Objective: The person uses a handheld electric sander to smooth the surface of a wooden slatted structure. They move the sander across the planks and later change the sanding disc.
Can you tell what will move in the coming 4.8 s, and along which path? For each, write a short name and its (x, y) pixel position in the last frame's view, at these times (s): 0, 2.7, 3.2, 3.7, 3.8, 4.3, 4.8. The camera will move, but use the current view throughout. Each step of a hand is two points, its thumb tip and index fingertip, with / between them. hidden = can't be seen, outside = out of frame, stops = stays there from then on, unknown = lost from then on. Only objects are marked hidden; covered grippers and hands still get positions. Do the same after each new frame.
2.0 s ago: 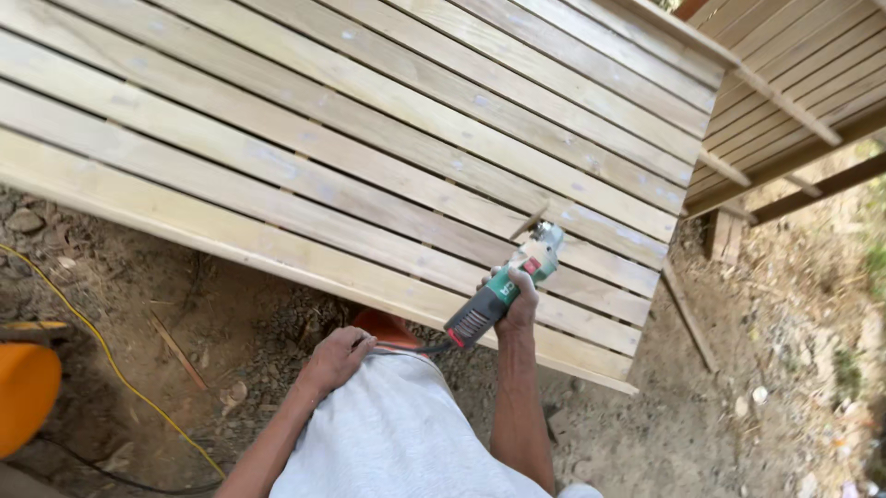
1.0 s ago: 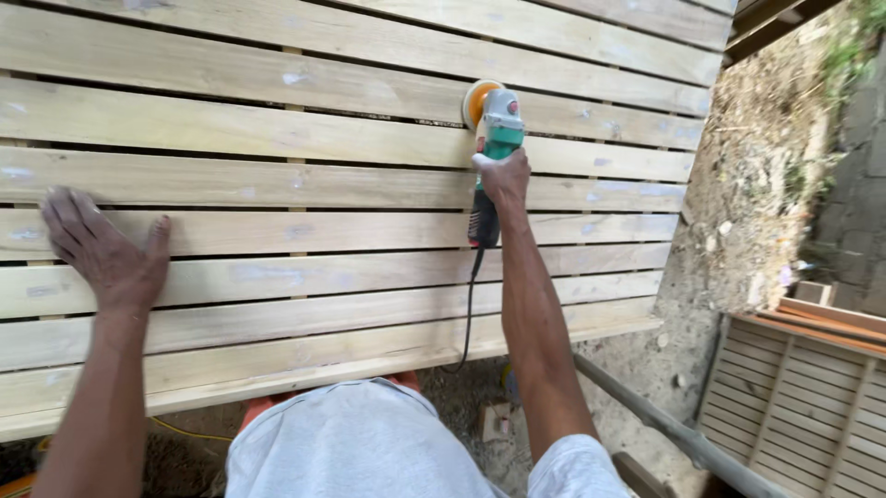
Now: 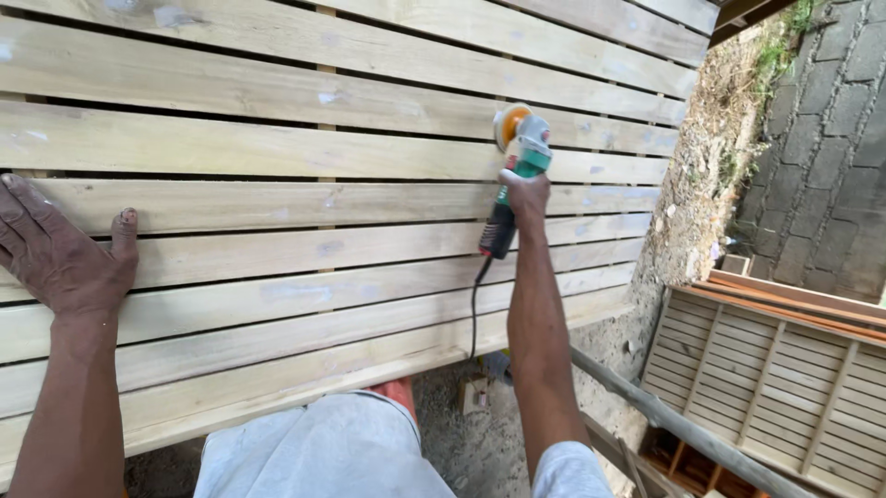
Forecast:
green and black angle grinder sander: (516, 177) (554, 226) (608, 208) (599, 205) (594, 202) (476, 173) (342, 130)
worn dusty whitish sanding disc: (509, 127) (545, 181) (608, 165) (599, 164) (594, 158) (459, 116) (316, 63)
right hand: (501, 169)/(509, 164) (545, 224)/(550, 216) (601, 205)/(605, 200) (592, 198)/(597, 190) (583, 195)/(588, 186) (460, 173)/(472, 163) (312, 130)/(354, 116)

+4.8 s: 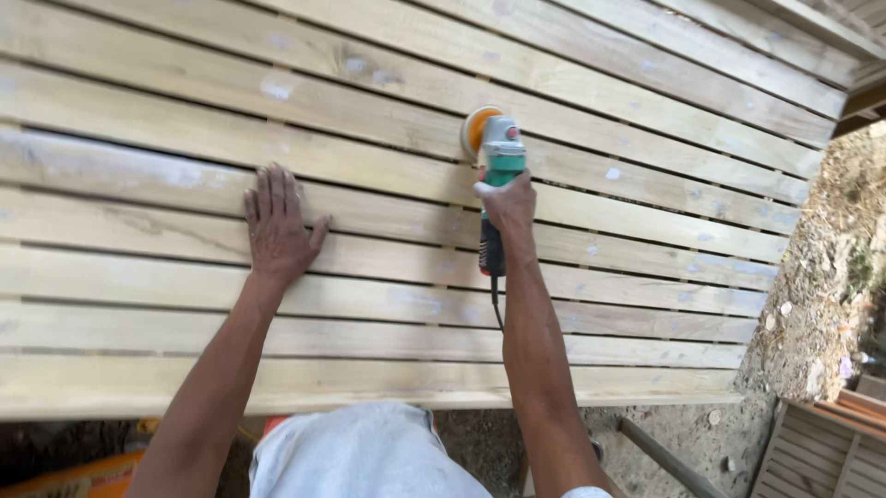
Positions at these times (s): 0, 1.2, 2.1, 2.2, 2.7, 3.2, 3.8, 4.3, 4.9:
green and black angle grinder sander: (498, 185) (426, 204) (447, 366) (452, 365) (488, 344) (476, 365) stops
worn dusty whitish sanding disc: (480, 133) (427, 123) (478, 321) (485, 321) (537, 317) (522, 334) stops
left hand: (330, 216)/(282, 170) (314, 116)/(268, 49) (438, 431)/(411, 399) (445, 425)/(415, 397) (460, 394)/(433, 371) (395, 360)/(353, 337) (347, 351)/(289, 337) (341, 351)/(286, 333) (367, 345)/(306, 335)
right hand: (479, 183)/(511, 175) (434, 191)/(432, 190) (442, 352)/(426, 343) (445, 349)/(430, 342) (511, 381)/(533, 367) (555, 389)/(573, 370) stops

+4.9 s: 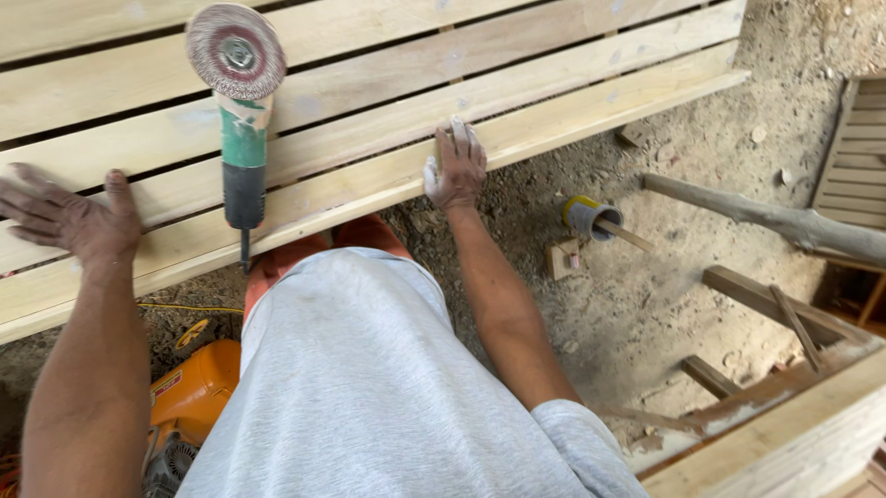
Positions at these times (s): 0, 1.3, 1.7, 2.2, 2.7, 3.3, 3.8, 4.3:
green and black angle grinder sander: (244, 138) (244, 138) (244, 138) (244, 138) (244, 138) (206, 86) (225, 60) (205, 56)
worn dusty whitish sanding disc: (237, 53) (237, 53) (237, 53) (237, 53) (237, 53) (232, 25) (222, 31) (187, 26)
left hand: (115, 171)/(19, 181) (36, 206)/outside (224, 391)/(223, 387) (245, 448)/(246, 441) (288, 411)/(296, 410) (250, 110)/(159, 48) (271, 74)/(210, 18) (265, 64)/(198, 10)
right hand: (433, 162)/(441, 126) (423, 162)/(428, 131) (381, 191)/(387, 184) (304, 222)/(312, 219) (249, 25)/outside (294, 18)/(292, 4) outside outside

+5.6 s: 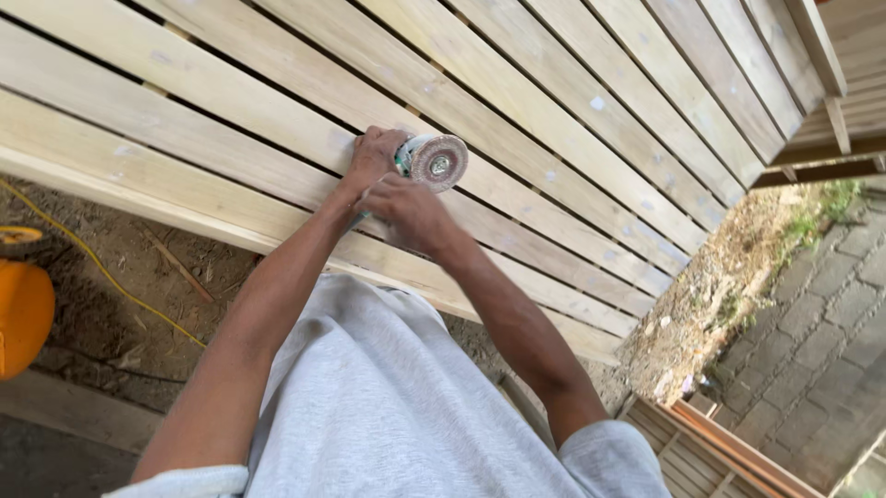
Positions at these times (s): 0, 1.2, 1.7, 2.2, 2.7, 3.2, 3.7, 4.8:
green and black angle grinder sander: (399, 169) (395, 172) (390, 175) (357, 200) (357, 198) (352, 197) (349, 202) (354, 206)
worn dusty whitish sanding disc: (440, 163) (432, 168) (426, 157) (425, 157) (426, 157) (424, 156) (423, 157) (432, 163)
left hand: (417, 184)/(413, 148) (413, 197)/(407, 155) (414, 193)/(405, 134) (432, 194)/(405, 127) (430, 192)/(398, 130) (429, 190)/(396, 128) (428, 191)/(396, 130) (423, 170)/(403, 126)
right hand: (392, 206)/(377, 199) (432, 188)/(441, 180) (430, 175)/(423, 156) (432, 174)/(428, 153) (428, 173)/(426, 151) (430, 174)/(424, 151) (428, 172)/(421, 153) (478, 161)/(478, 162)

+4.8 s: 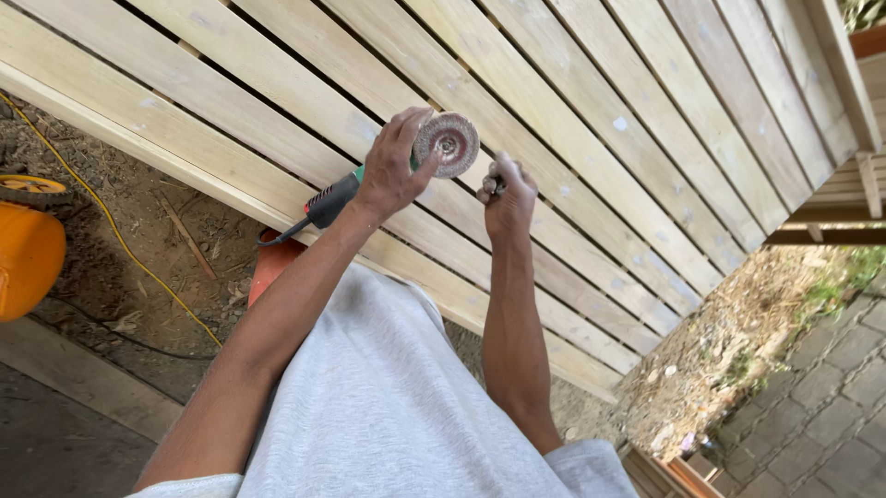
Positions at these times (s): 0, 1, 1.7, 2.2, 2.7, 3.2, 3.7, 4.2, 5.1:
green and black angle grinder sander: (363, 180) (353, 192) (378, 177) (404, 175) (411, 177) (412, 172) (422, 171) hidden hidden
worn dusty whitish sanding disc: (447, 145) (440, 147) (515, 167) (494, 189) (495, 190) (493, 189) (500, 186) stops
reddish-brown sanding disc: hidden (451, 126) (448, 150) stops
left hand: (439, 157)/(425, 109) (433, 145)/(429, 112) (437, 141)/(437, 111) (435, 138)/(436, 130) (443, 145)/(441, 130) (438, 140)/(441, 132) (442, 139)/(445, 135) (436, 143)/(445, 143) (422, 147)/(451, 112)
right hand: (498, 155)/(497, 157) (456, 146)/(461, 144) (526, 172)/(535, 171) (503, 196)/(512, 195) (504, 194)/(513, 194) (502, 195)/(512, 193) (503, 182)/(525, 172) (454, 156)/(479, 139) (451, 159)/(457, 151)

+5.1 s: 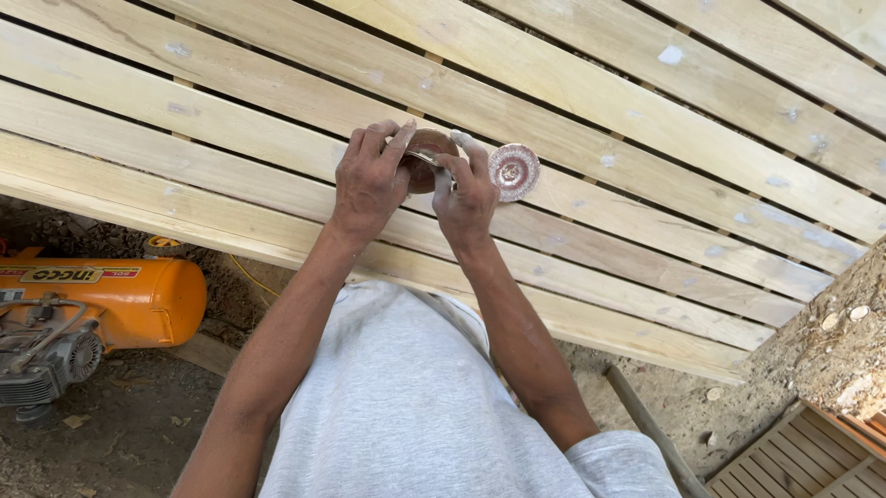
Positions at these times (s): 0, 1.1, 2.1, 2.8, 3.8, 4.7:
left hand: (398, 164)/(411, 120) (402, 158)/(411, 144) (409, 158)/(408, 158) (418, 162)/(410, 160) (402, 153)/(411, 132) (413, 146)/(403, 116)
right hand: (439, 165)/(439, 156) (439, 162)/(444, 127) (442, 165)/(438, 128) (441, 160)/(444, 132) (438, 156)/(445, 149) (435, 144)/(444, 126)

